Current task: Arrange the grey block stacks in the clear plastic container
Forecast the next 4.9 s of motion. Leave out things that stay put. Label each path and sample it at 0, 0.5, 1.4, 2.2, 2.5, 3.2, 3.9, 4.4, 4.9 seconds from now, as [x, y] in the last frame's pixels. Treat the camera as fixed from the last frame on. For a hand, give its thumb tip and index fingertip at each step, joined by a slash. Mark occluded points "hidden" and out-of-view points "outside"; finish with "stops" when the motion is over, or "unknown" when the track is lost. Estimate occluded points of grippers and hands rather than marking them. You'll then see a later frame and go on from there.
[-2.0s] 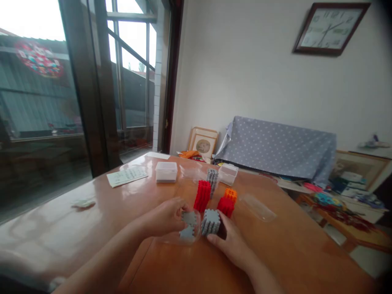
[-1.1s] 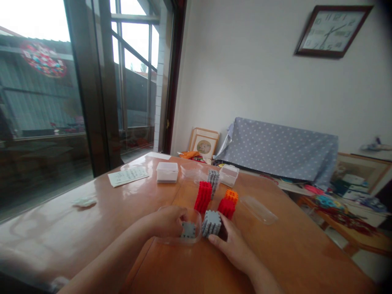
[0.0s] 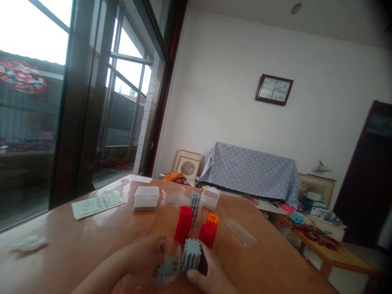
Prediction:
grey toothed square block: [192, 247] [192, 247] [195, 247] [178, 241] [167, 259] [169, 265] stops
left hand: [158, 260]/[163, 258] [162, 253]/[167, 251] [191, 255]/[196, 242] [171, 249]/[175, 241] [156, 264]/[163, 258] [157, 273]/[163, 268] [157, 260]/[164, 261] [159, 257]/[165, 257] [160, 221]/[157, 226]

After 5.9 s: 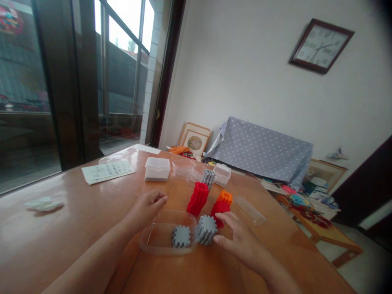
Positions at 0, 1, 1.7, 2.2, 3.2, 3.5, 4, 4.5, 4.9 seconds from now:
grey toothed square block: [207, 223] [208, 222] [183, 234] [183, 237] [183, 237] [183, 237] hidden hidden hidden
grey toothed square block: hidden hidden hidden hidden [208, 224] [208, 220] [186, 234] [184, 238] [186, 239]
left hand: [168, 198]/[164, 205] [169, 199]/[163, 206] [171, 201]/[168, 205] [170, 204]/[170, 205] [171, 205]/[170, 207] [172, 203]/[172, 203] [175, 210]/[176, 210] [173, 217]/[177, 217] [179, 243]/[181, 238]
right hand: [217, 238]/[215, 217] [210, 233]/[208, 220] [186, 248]/[188, 235] [192, 228]/[186, 226] [209, 234]/[207, 217] [207, 231]/[207, 211] [191, 247]/[189, 230] [202, 227]/[202, 228] [214, 215]/[215, 219]

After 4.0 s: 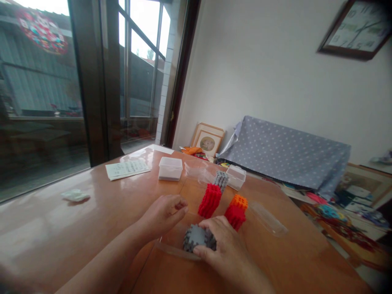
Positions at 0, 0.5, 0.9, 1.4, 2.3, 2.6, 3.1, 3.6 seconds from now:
grey toothed square block: [197, 236] [194, 240] [197, 242] [198, 241] [205, 251] stops
grey toothed square block: hidden hidden [220, 231] [220, 231] [219, 228] [219, 228] [215, 220] [197, 234]
left hand: [185, 210]/[186, 210] [183, 217]/[187, 218] [189, 245]/[192, 240] [190, 250]/[194, 238] unknown
right hand: [201, 251]/[200, 232] [213, 231]/[214, 232] [227, 220]/[227, 224] [226, 219]/[225, 219] [236, 215]/[230, 222] [235, 215]/[230, 221] [238, 213]/[233, 223] [235, 214]/[232, 226]

